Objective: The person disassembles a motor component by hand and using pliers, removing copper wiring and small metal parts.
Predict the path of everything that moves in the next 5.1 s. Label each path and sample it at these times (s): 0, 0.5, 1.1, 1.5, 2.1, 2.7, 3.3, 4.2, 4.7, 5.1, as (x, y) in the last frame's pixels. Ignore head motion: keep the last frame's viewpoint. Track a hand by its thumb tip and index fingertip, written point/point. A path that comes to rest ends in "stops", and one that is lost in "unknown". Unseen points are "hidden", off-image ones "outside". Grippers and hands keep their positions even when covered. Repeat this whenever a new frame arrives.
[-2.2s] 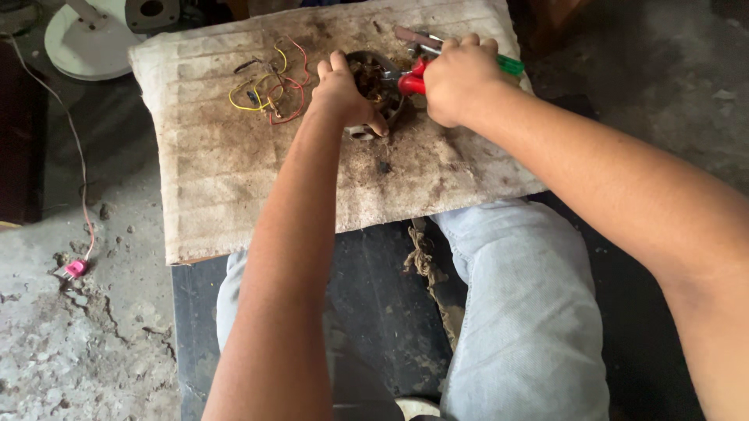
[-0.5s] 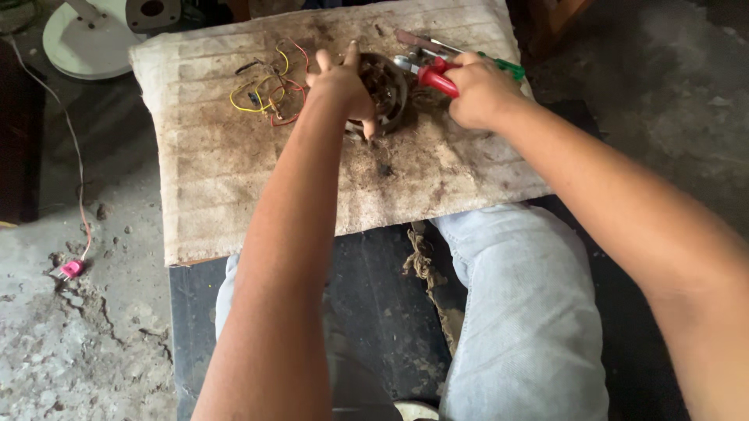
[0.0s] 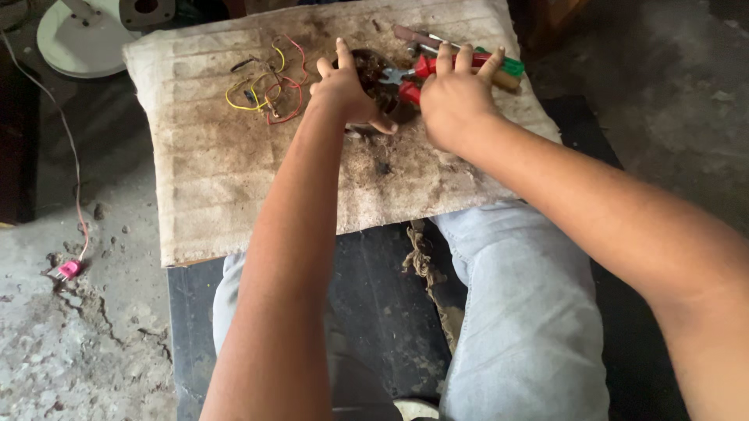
red-handled cutting pliers: (420, 80) (415, 87) (424, 85) (427, 78) (425, 76) (424, 74) (440, 56) (463, 50) (456, 59) (442, 58)
left hand: (393, 135)/(336, 36) (392, 136)/(341, 42) (389, 134)/(346, 41) (389, 134)/(347, 41) (389, 132)/(346, 43) (391, 133)/(345, 44) (391, 134)/(347, 39) (399, 119)/(339, 41) (392, 133)/(354, 39) (398, 134)/(356, 38)
right hand: (445, 117)/(447, 90) (437, 109)/(437, 88) (450, 109)/(454, 72) (455, 101)/(451, 67) (448, 98)/(452, 62) (437, 94)/(450, 62) (433, 86)/(455, 71) (462, 86)/(459, 72) (473, 85)/(437, 71) (474, 89)/(438, 62)

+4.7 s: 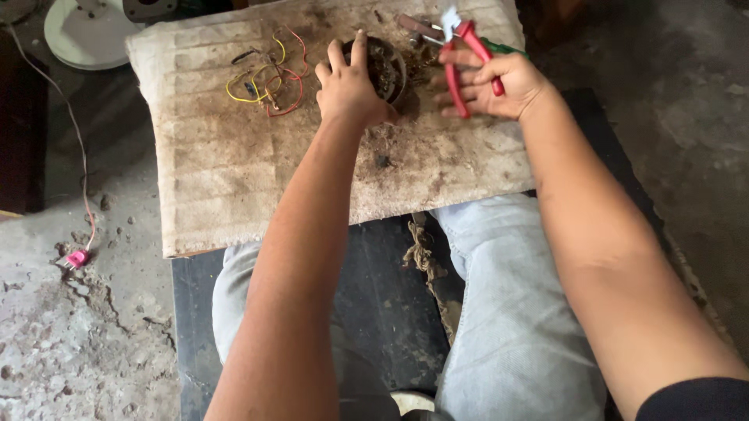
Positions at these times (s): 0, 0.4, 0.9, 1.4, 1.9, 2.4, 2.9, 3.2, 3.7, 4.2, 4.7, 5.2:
red-handled cutting pliers: (463, 49) (449, 48) (425, 66) (433, 65) (427, 55) (428, 58) (429, 58) (422, 64) (423, 67) (432, 56) (430, 63) (433, 63)
right hand: (481, 76)/(444, 62) (482, 80)/(446, 52) (459, 112)/(450, 86) (474, 114)/(470, 71) (457, 75)/(456, 55) (463, 67)/(467, 62) (450, 70)/(448, 54) (447, 86)/(446, 56) (455, 81)/(450, 73) (470, 81)/(462, 66) (459, 75)/(457, 39) (454, 82)/(461, 51)

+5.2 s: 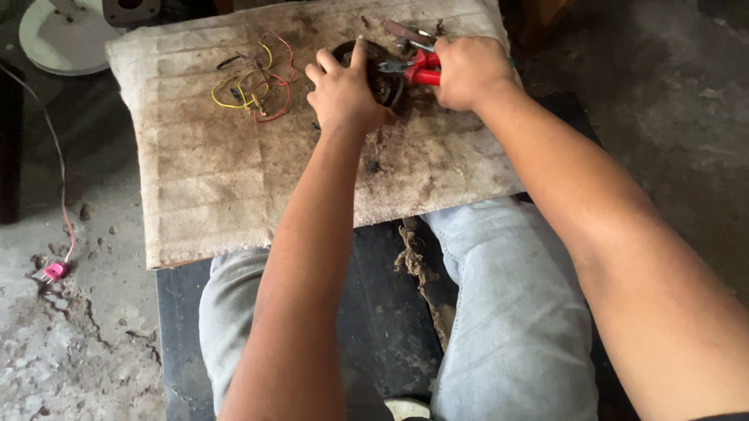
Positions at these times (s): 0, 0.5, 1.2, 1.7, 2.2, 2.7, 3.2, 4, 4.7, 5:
red-handled cutting pliers: (424, 69) (427, 79) (453, 51) (437, 59) (443, 57) (435, 69) (425, 66) (424, 67) (435, 76) (436, 78)
left hand: (393, 126)/(360, 38) (391, 132)/(360, 40) (382, 71)/(353, 49) (354, 73)/(363, 50) (380, 89)/(354, 45) (399, 124)/(357, 48) stops
right hand: (445, 88)/(451, 58) (431, 100)/(437, 78) (446, 80)/(455, 59) (441, 86)/(448, 70) (443, 84)/(454, 52) (449, 93)/(447, 85) (458, 101)/(456, 90) (455, 84)/(457, 51) (457, 100)/(454, 77) (450, 102)/(451, 83)

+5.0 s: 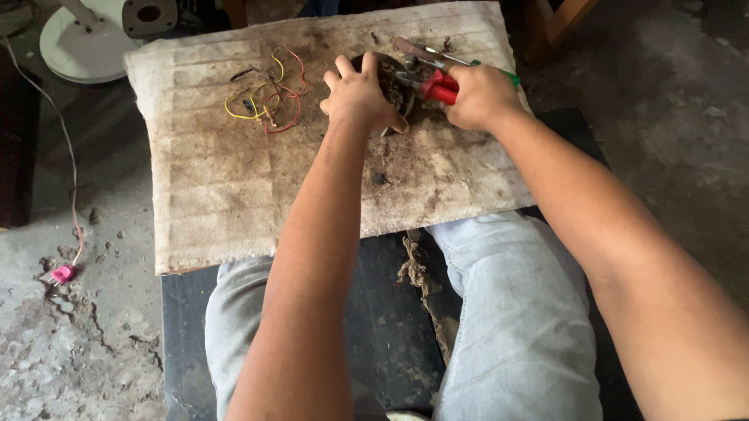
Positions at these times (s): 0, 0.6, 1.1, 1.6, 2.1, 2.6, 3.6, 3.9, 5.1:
red-handled cutting pliers: (441, 88) (448, 71) (426, 65) (419, 72) (421, 78) (425, 78) (429, 76) (430, 75) (434, 80)
right hand: (455, 111)/(456, 93) (470, 96)/(459, 79) (461, 87)/(459, 75) (447, 87)/(447, 75) (444, 107)/(457, 64) (453, 102)/(451, 67) (457, 96)/(454, 87) (454, 94)/(459, 46) (452, 101)/(461, 76)

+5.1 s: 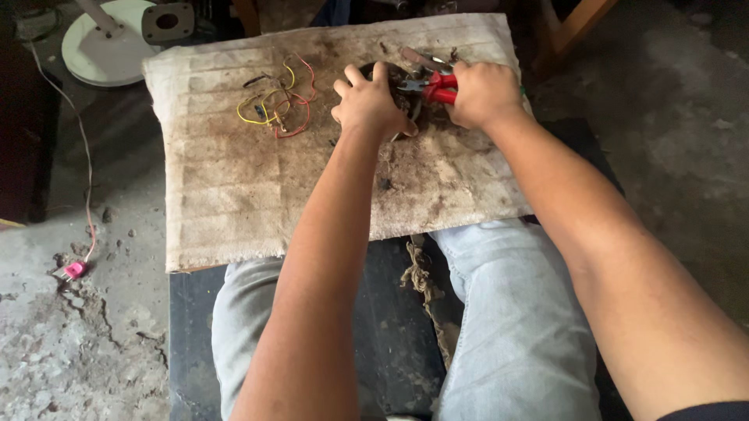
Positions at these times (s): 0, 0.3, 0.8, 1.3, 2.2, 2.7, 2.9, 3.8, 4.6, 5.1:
left hand: (413, 136)/(381, 71) (409, 139)/(383, 67) (412, 136)/(379, 71) (414, 136)/(374, 66) (416, 132)/(369, 65) (415, 132)/(367, 64) (416, 132)/(367, 63) (415, 133)/(377, 67) (415, 136)/(381, 68) (411, 136)/(366, 58)
right hand: (459, 108)/(468, 85) (452, 112)/(461, 93) (451, 112)/(461, 86) (453, 116)/(461, 91) (468, 113)/(454, 93) (455, 103)/(449, 99) (454, 90)/(454, 83) (449, 106)/(462, 77) (455, 109)/(463, 81) (439, 122)/(451, 92)

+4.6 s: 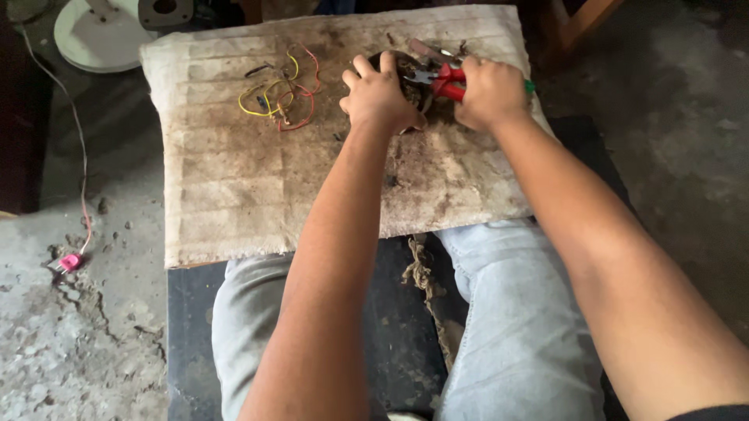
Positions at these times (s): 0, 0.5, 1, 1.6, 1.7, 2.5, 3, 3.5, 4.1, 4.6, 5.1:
red-handled cutting pliers: (449, 82) (449, 90) (456, 87) (459, 101) (459, 107) (449, 105) (452, 113) (450, 107) (440, 104) (439, 105) (441, 99)
round motor stator with copper windings: (399, 89) (398, 84) (401, 88) (392, 88) (394, 96) (384, 87) (387, 97) (394, 100) stops
left hand: (423, 130)/(389, 58) (418, 130)/(374, 47) (411, 129)/(385, 43) (415, 131)/(364, 48) (414, 131)/(365, 50) (405, 131)/(362, 43) (409, 144)/(366, 53) (420, 147)/(367, 56) (423, 149)/(367, 61) (426, 145)/(368, 63) (427, 139)/(369, 62)
right hand: (464, 103)/(473, 74) (447, 116)/(460, 85) (456, 108)/(462, 84) (470, 118)/(474, 98) (471, 118)/(474, 98) (458, 124)/(465, 99) (458, 134)/(464, 115) (466, 136)/(461, 124) (455, 145)/(452, 121) (455, 118)/(459, 89) (451, 128)/(469, 95)

